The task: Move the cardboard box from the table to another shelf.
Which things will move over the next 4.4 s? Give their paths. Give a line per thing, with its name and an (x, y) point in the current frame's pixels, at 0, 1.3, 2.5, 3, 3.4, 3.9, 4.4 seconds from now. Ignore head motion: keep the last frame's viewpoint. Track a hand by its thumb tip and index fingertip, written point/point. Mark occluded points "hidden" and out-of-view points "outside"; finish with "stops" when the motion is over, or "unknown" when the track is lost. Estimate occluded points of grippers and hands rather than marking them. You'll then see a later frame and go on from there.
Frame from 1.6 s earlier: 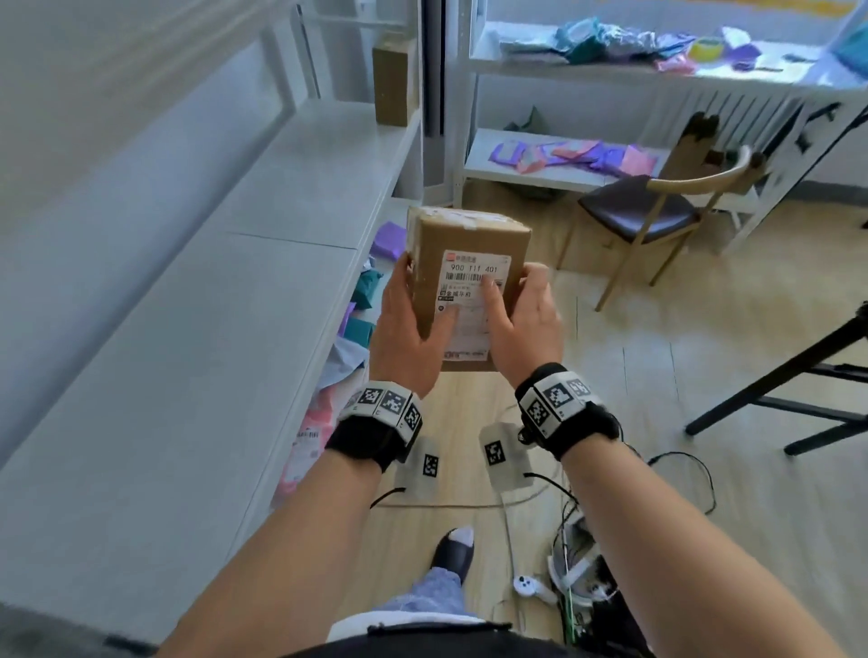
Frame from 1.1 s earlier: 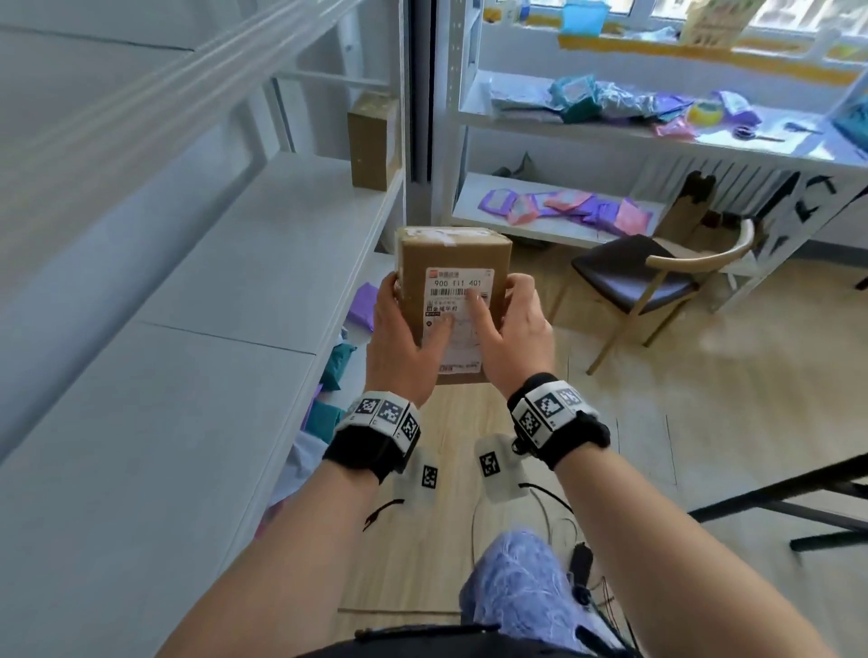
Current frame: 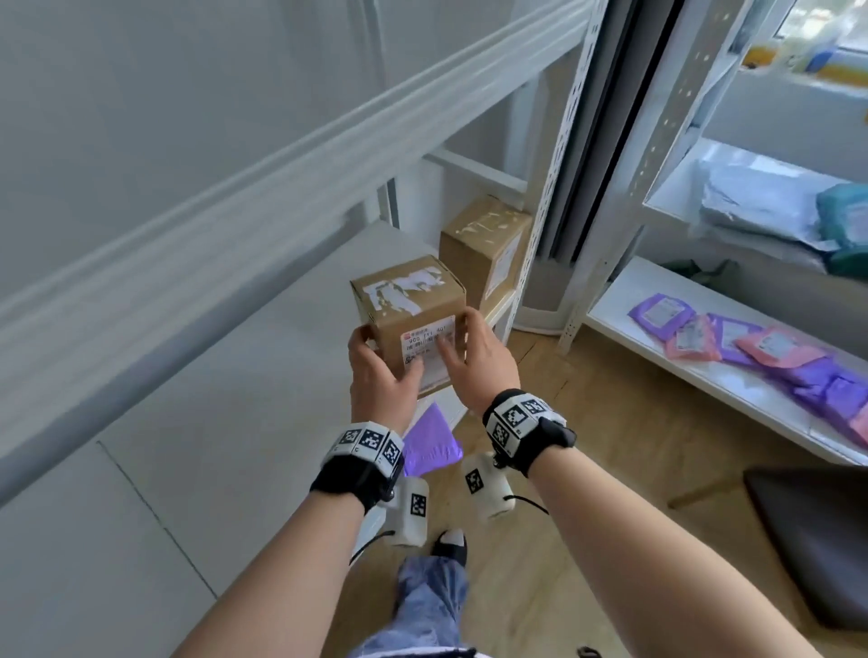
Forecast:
left hand: (418, 360)/(373, 329) (386, 436)/(332, 407) outside unknown
right hand: (440, 335)/(455, 322) (414, 406)/(418, 362) outside unknown

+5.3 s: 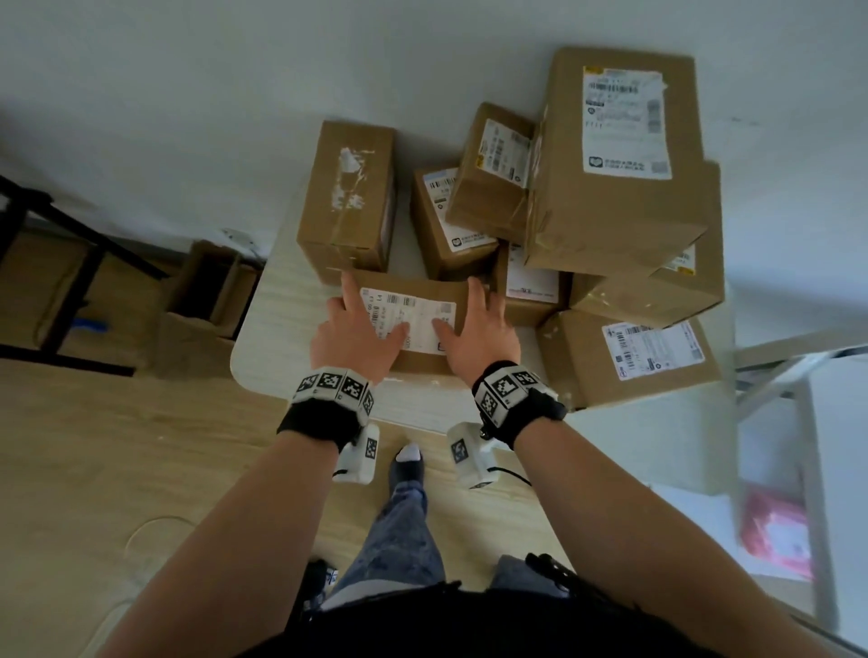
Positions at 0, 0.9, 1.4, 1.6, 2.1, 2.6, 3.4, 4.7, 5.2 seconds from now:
oblong cardboard box with white label: (411, 323) (518, 439) (665, 475) (690, 497) outside outside outside outside outside
left hand: (405, 325)/(342, 271) (519, 446)/(430, 394) (668, 477)/(612, 388) (686, 495)/(652, 394) outside/(839, 597) outside outside outside outside
right hand: (438, 321)/(475, 279) (560, 431)/(598, 368) (714, 474)/(773, 430) (736, 504)/(803, 476) outside outside outside outside outside

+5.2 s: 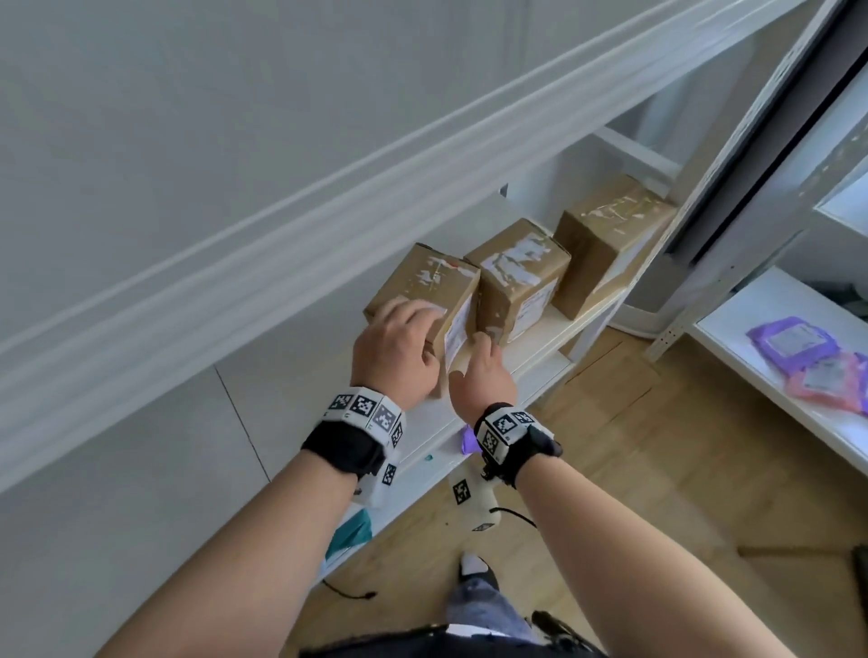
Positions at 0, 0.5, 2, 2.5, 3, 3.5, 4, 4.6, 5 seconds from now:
left hand: (417, 356)/(438, 319) (371, 412)/(345, 354) outside unknown
right hand: (459, 373)/(473, 348) (414, 420)/(432, 397) outside outside outside outside outside outside outside

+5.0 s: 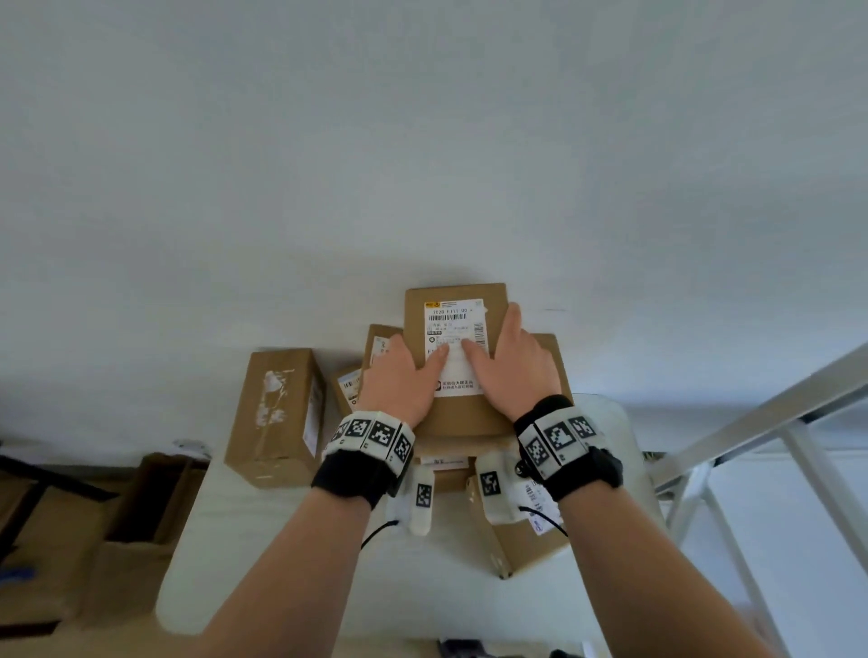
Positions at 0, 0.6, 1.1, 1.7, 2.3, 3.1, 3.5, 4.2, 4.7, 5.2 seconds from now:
large cardboard box with yellow-marked label: (457, 357) (487, 403) (640, 626) outside hidden outside outside outside outside outside
left hand: (445, 345)/(413, 357) (463, 413)/(424, 384) outside/(578, 639) unknown
right hand: (466, 338)/(512, 304) (495, 413)/(582, 368) outside unknown

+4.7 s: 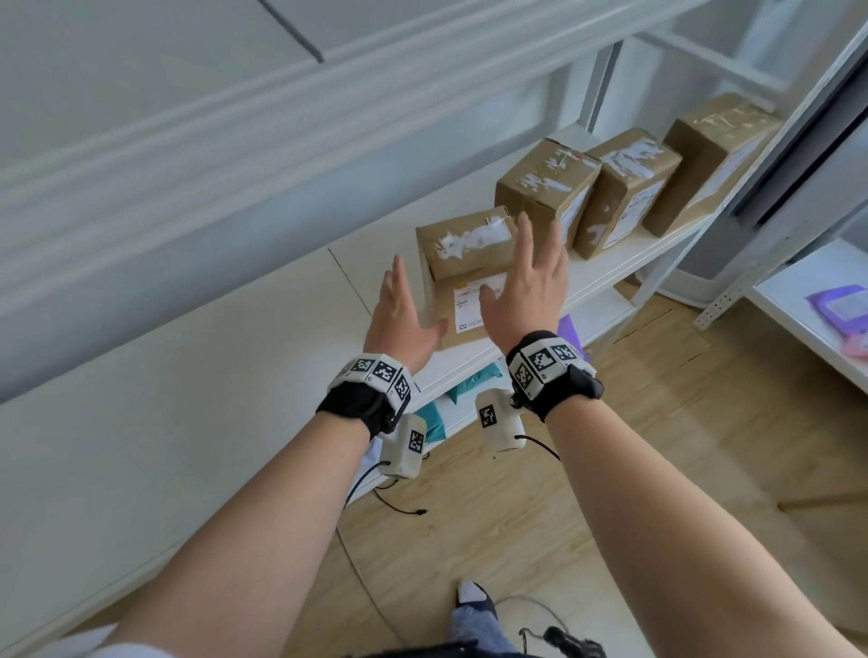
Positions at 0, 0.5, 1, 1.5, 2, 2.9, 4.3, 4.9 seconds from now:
left hand: (446, 317)/(392, 256) (255, 386)/(210, 347) (16, 599)/outside outside outside outside outside outside
right hand: (486, 288)/(524, 220) (282, 359)/(281, 290) (73, 566)/(25, 504) outside outside outside outside outside

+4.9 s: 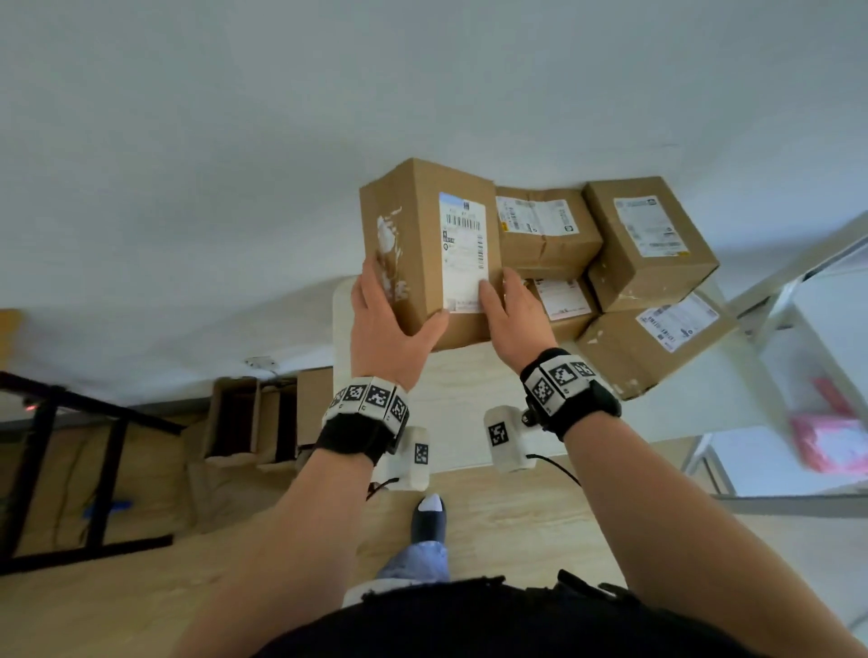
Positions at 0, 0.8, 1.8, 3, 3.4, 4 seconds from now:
cardboard box with blue-marked label and tape scraps: (431, 254) (867, 493) outside outside outside outside
left hand: (445, 311)/(370, 256) (840, 563)/(756, 407) outside outside outside outside
right hand: (483, 281)/(497, 275) outside outside outside outside outside

